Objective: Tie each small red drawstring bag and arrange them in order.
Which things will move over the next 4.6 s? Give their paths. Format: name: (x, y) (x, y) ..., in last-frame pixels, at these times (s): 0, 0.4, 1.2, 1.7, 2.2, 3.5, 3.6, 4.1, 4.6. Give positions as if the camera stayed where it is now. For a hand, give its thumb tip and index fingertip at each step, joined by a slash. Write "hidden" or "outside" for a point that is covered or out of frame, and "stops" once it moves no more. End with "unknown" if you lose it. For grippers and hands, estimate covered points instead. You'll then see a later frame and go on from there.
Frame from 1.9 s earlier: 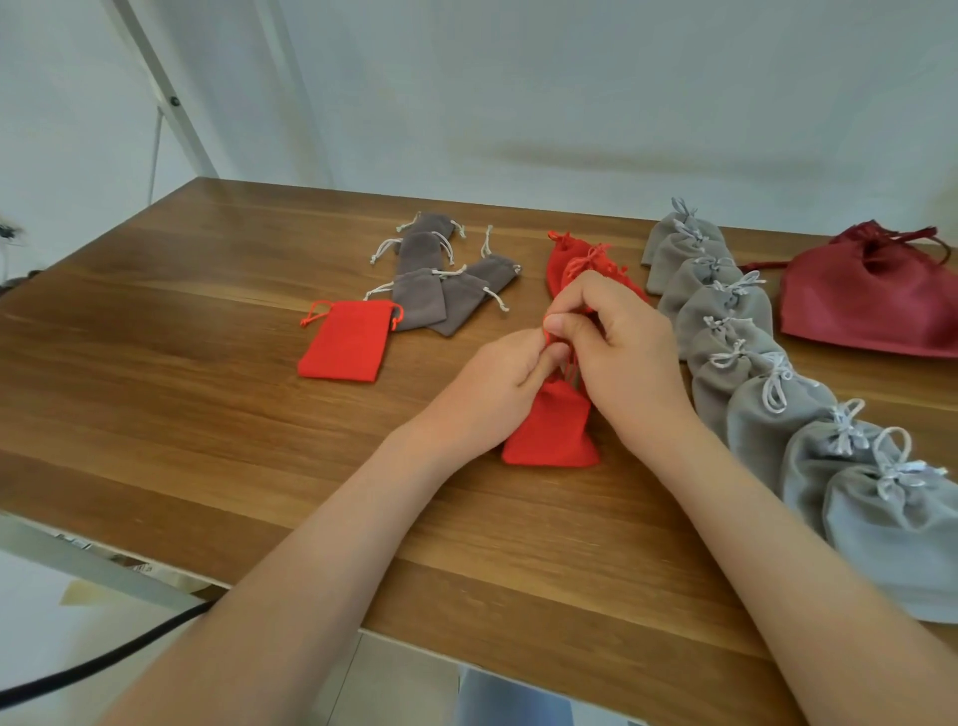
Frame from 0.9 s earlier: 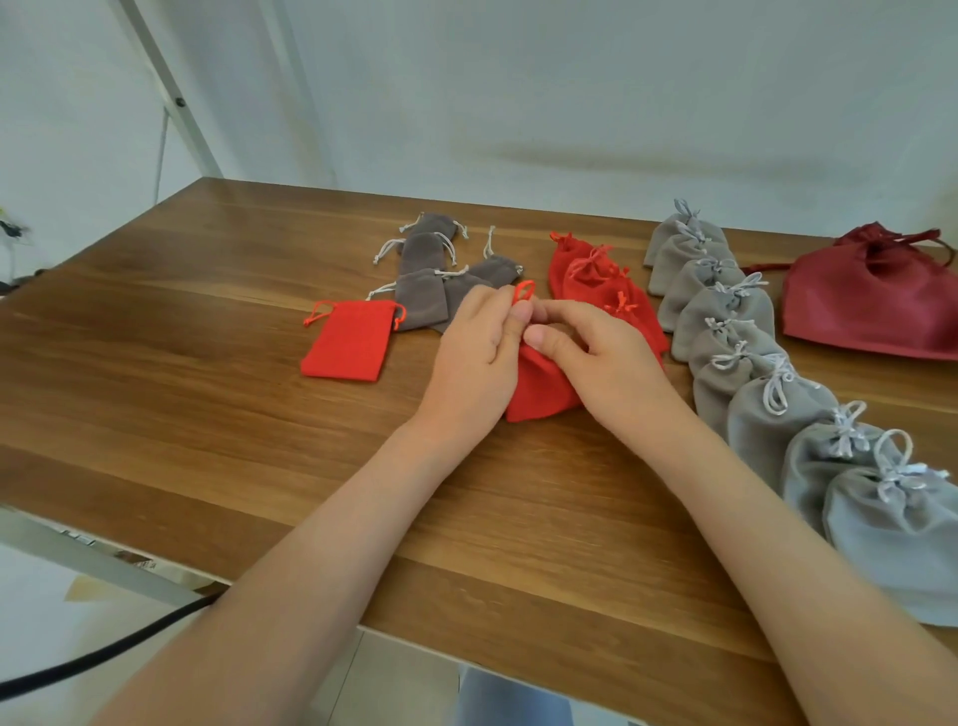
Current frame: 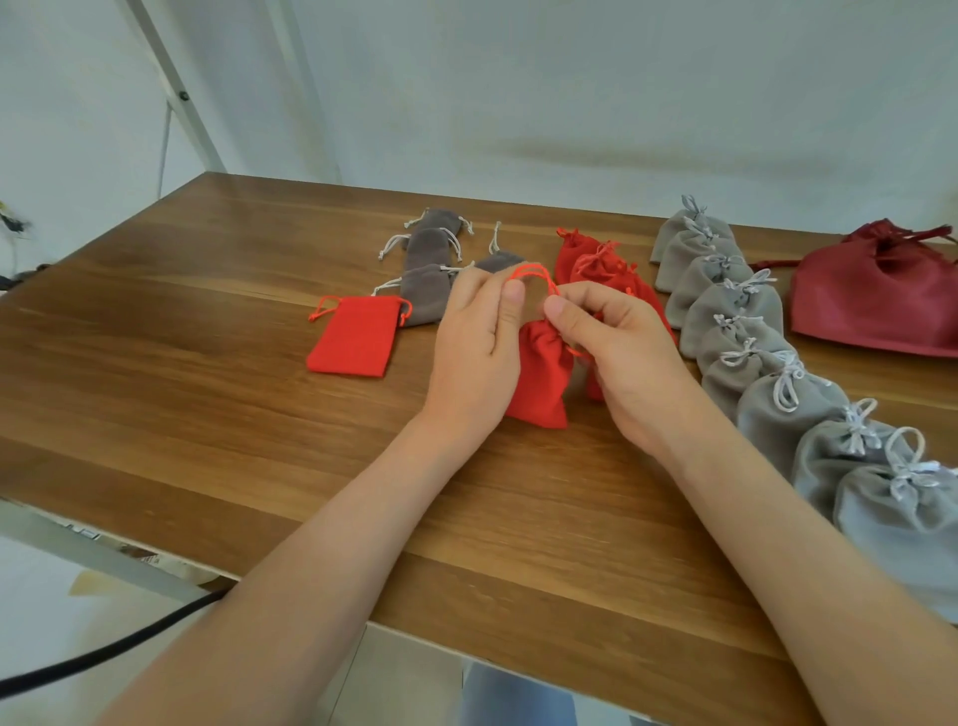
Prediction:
small red drawstring bag: (540, 374) (542, 374) (555, 401) (542, 378) (527, 355) (547, 377) (548, 382) (544, 385) (541, 389)
left hand: (505, 279)/(528, 268) (511, 275)/(519, 259) (572, 327)/(571, 350) (530, 298)/(530, 334) (511, 277)/(537, 271) (535, 300)/(560, 305) (546, 307)/(563, 306) (548, 307)/(558, 320) (547, 311)/(560, 335)
right hand: (543, 301)/(533, 312) (551, 293)/(554, 291) (554, 300)/(548, 301) (545, 306)/(532, 296) (565, 313)/(564, 320) (557, 318)/(542, 308) (557, 321)/(545, 311) (551, 320)/(550, 296) (569, 325)/(559, 326)

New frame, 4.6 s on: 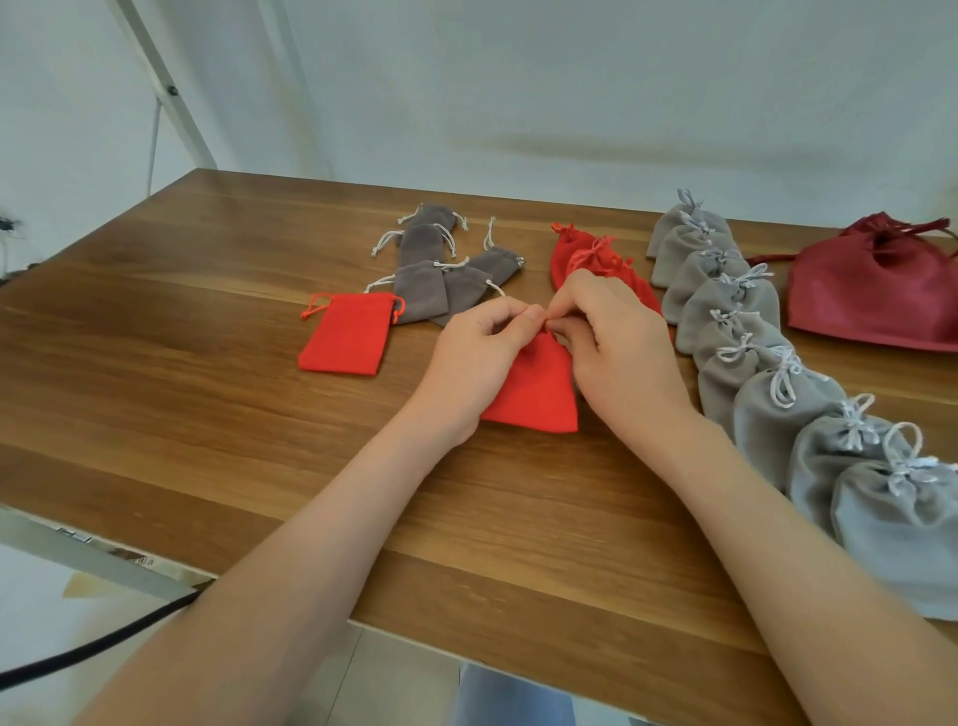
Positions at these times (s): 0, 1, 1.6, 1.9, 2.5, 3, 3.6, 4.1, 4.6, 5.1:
small red drawstring bag: (536, 386) (521, 355) (522, 366) (524, 372) (551, 389) (532, 396) (524, 408) (528, 396) (532, 390) (518, 386)
left hand: (541, 308)/(555, 331) (531, 276)/(539, 279) (532, 288)/(548, 286) (540, 288)/(557, 294) (549, 308)/(568, 315) (542, 320)/(549, 326) (522, 342)/(508, 310) (514, 327)/(514, 328) (528, 314)/(535, 298) (522, 302)/(505, 309)
right hand: (564, 321)/(554, 322) (525, 307)/(517, 304) (538, 305)/(514, 315) (542, 303)/(523, 303) (552, 316)/(523, 331) (536, 325)/(526, 337) (529, 337)/(522, 353) (535, 324)/(528, 349) (543, 318)/(527, 322) (535, 312)/(528, 322)

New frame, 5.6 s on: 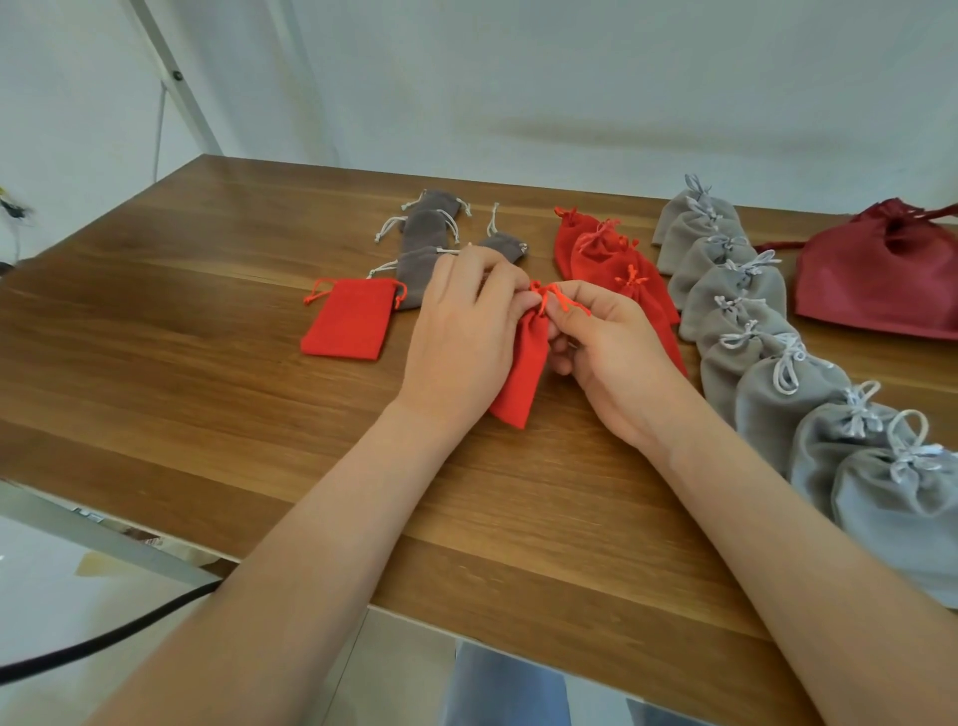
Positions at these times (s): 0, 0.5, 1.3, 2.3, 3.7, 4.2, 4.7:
small red drawstring bag: (522, 370) (548, 353) (636, 357) (662, 350) (662, 350) hidden hidden
small red drawstring bag: (350, 319) (350, 319) (350, 319) (347, 327) (544, 348) (601, 419) (640, 387)
left hand: (520, 277)/(511, 287) (517, 278)/(513, 286) (546, 295)/(538, 314) (415, 341)/(406, 317) (521, 277)/(541, 267) (544, 300)/(523, 366) (557, 307)/(540, 401)
right hand: (539, 297)/(534, 309) (575, 281)/(563, 299) (633, 296)/(613, 293) (518, 348)/(491, 310) (551, 280)/(558, 274) (641, 327)/(620, 318) (718, 294)/(727, 256)

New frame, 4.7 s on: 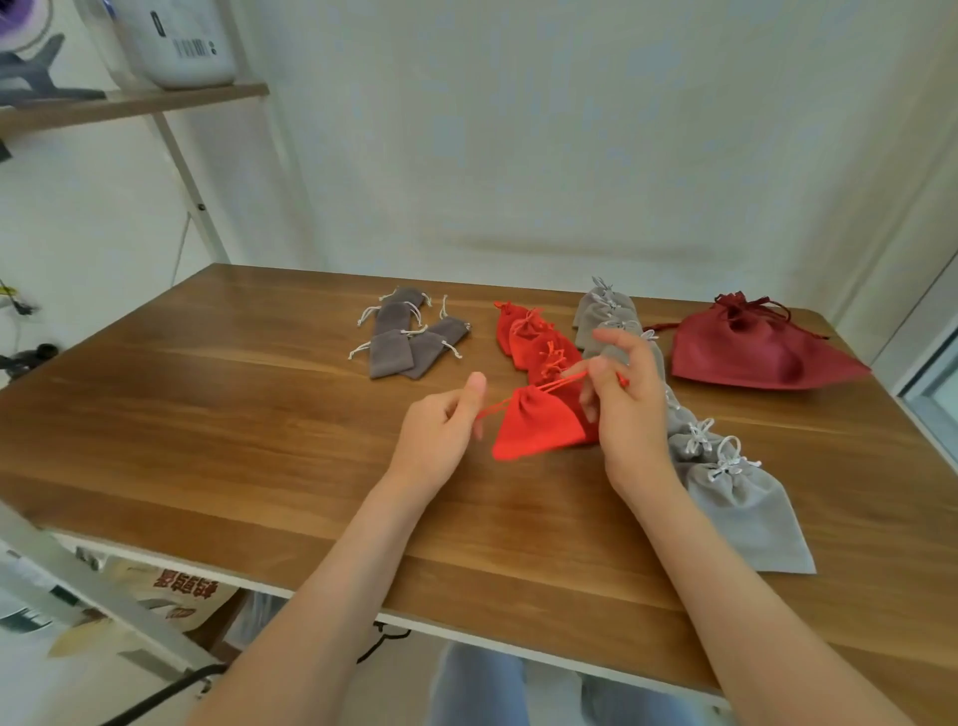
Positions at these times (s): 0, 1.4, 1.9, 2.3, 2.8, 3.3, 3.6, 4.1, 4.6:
small red drawstring bag: (539, 424) (514, 456) (527, 459) (525, 465) (516, 450) (524, 438) (507, 437) (493, 453) (499, 458)
left hand: (487, 373)/(477, 440) (509, 387)/(511, 408) (524, 407)/(529, 411) (513, 412)/(518, 410) (503, 399)/(509, 384) (500, 390)/(497, 400) (503, 374)/(509, 384) (499, 380)/(511, 361) (508, 398)/(523, 399)
right hand: (596, 361)/(594, 336) (516, 381)/(506, 393) (514, 388)/(510, 392) (509, 396)/(500, 396) (518, 391)/(507, 387) (539, 379)/(523, 374) (520, 394)/(508, 398) (539, 377)/(549, 395) (524, 388)/(511, 401)

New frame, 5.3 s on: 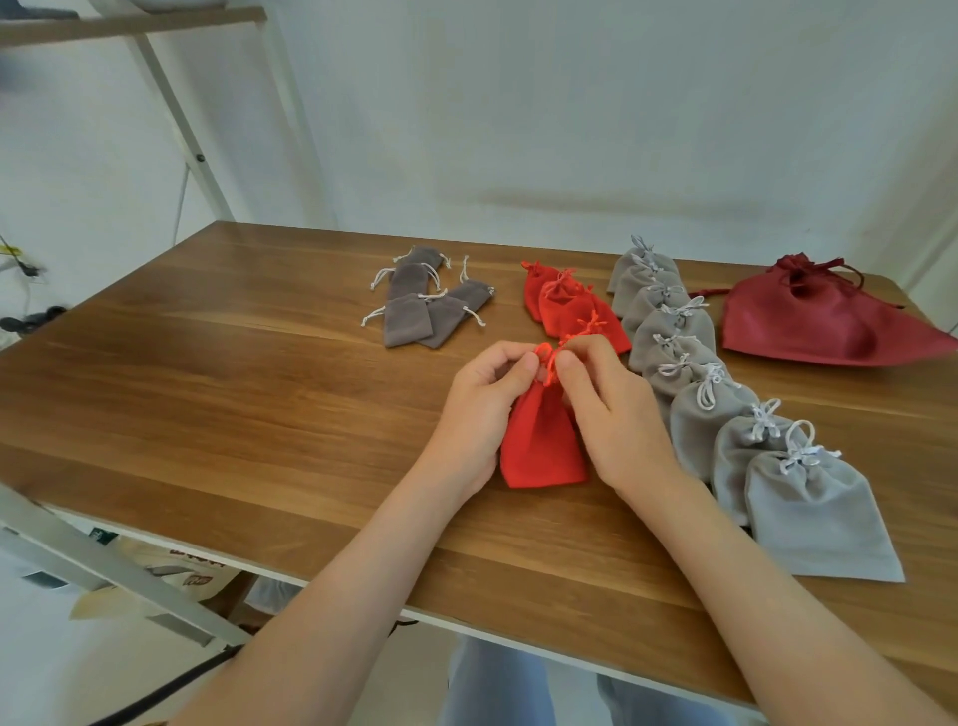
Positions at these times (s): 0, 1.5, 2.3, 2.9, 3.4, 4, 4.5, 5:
small red drawstring bag: (542, 437) (549, 437) (548, 450) (549, 448) (553, 453) (542, 448) (560, 454) (554, 464)
left hand: (537, 358)/(554, 361) (526, 361)/(547, 354) (543, 361)/(552, 378) (537, 361)/(553, 378) (541, 364)/(551, 378) (534, 357)/(550, 355) (545, 367)/(559, 378) (532, 392)/(540, 388)
right hand: (561, 353)/(548, 363) (547, 374)/(534, 364) (561, 370)/(537, 361) (554, 366)/(544, 365) (548, 366)/(545, 362) (530, 378)/(528, 389) (541, 385)/(520, 395) (529, 393)/(522, 406)

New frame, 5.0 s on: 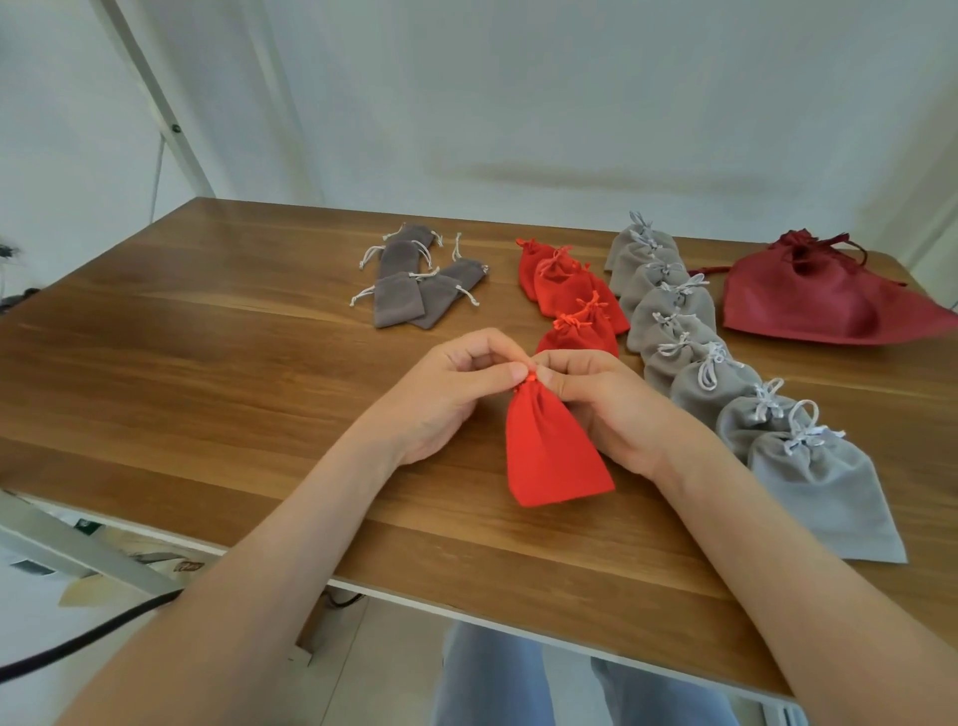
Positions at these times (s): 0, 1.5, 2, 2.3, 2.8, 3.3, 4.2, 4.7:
small red drawstring bag: (551, 448) (518, 446) (522, 446) (519, 440) (520, 444) (522, 437) (503, 429) (504, 426)
left hand: (528, 374)/(536, 369) (509, 365)/(503, 379) (514, 364)/(505, 376) (506, 364)/(496, 372) (513, 383)/(510, 388) (510, 362)/(497, 373) (506, 339)/(449, 326) (497, 346)/(487, 356)
right hand: (524, 375)/(518, 388) (521, 368)/(518, 373) (527, 362)/(529, 378) (514, 366)/(513, 380) (523, 368)/(518, 382) (528, 356)/(512, 363) (525, 345)/(519, 367) (522, 350)/(519, 369)

